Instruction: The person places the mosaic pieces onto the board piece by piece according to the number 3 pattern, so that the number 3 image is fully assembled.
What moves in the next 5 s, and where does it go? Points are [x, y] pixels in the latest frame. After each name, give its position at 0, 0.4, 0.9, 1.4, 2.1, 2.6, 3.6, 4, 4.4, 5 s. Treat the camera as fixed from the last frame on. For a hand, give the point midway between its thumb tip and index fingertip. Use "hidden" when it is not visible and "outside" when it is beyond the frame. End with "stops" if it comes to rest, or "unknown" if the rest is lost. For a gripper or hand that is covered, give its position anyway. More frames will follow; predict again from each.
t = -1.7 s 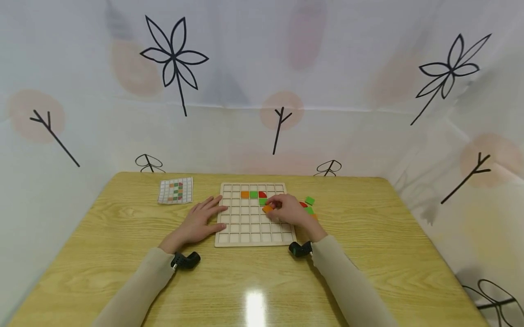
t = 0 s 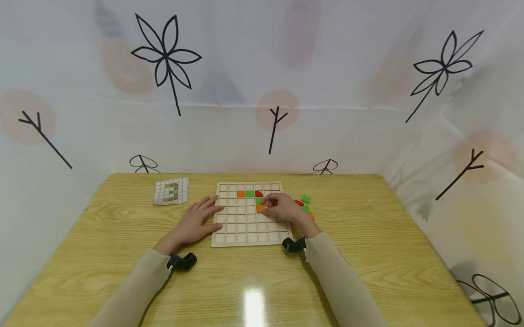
green square tile: [305, 199] [305, 199] [305, 199] [305, 199] [305, 199] [306, 200] [307, 197] [303, 194] [281, 198] [257, 205]
right hand: [269, 210] [269, 210] [277, 202] [301, 195] [315, 199] [314, 200] [315, 197] [307, 194] [287, 198] [262, 206]

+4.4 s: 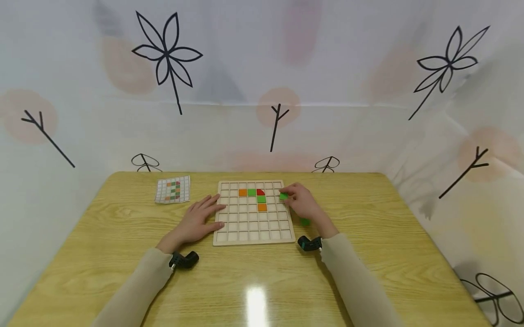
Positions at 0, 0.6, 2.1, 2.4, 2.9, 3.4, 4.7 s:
green square tile: [283, 196] [259, 204] [253, 208] stops
right hand: [289, 196] [264, 205] [258, 210] [258, 211] [259, 209] [268, 201] [312, 206]

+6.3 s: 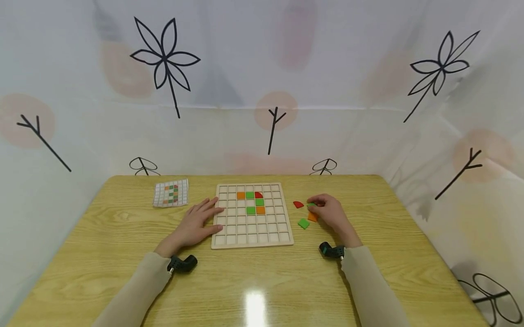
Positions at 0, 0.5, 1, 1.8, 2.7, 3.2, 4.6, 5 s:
green square tile: [311, 205] [312, 205] [311, 202] [280, 212] [263, 220] stops
right hand: [317, 205] [318, 206] [316, 202] [285, 214] [269, 221] [271, 220] [280, 212] [298, 208]

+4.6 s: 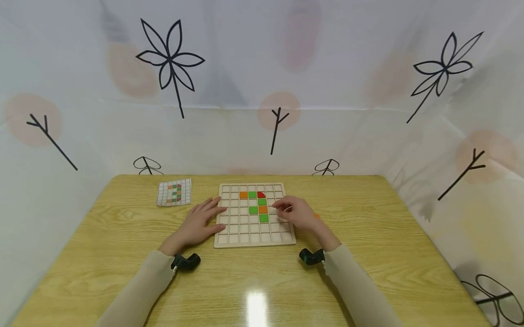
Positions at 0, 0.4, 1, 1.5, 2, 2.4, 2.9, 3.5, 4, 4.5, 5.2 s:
red quarter-circle tile: [300, 204] [300, 204] [300, 204] [300, 204] [301, 204] [302, 205] [306, 200] [290, 206] [275, 216] [269, 222] [264, 226]
right hand: [282, 212] [300, 208] [319, 209] [309, 206] [307, 206] [309, 207] [313, 199] [297, 205] [283, 218] [277, 223] [274, 227]

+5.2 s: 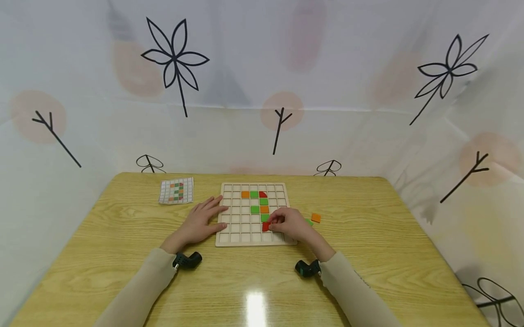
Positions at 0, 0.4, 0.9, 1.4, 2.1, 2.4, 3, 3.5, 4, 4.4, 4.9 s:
right hand: [275, 227] [275, 227] [272, 228] [273, 228] [273, 227] [272, 225] [290, 215] [306, 217] [312, 223] stops

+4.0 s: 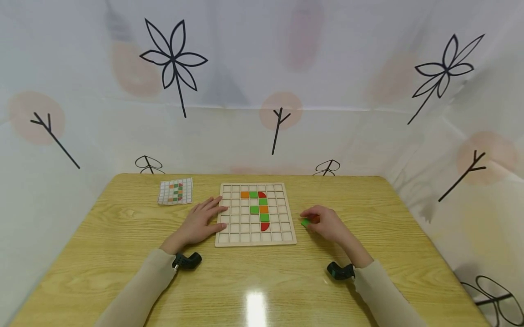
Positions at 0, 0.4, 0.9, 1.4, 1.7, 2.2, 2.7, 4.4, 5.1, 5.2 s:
green square tile: [305, 223] [306, 223] [306, 223] [306, 223] [303, 222] [300, 222] [279, 224] [256, 228] stops
right hand: [311, 222] [311, 225] [311, 225] [310, 224] [308, 223] [303, 223] [281, 227] [263, 231] stops

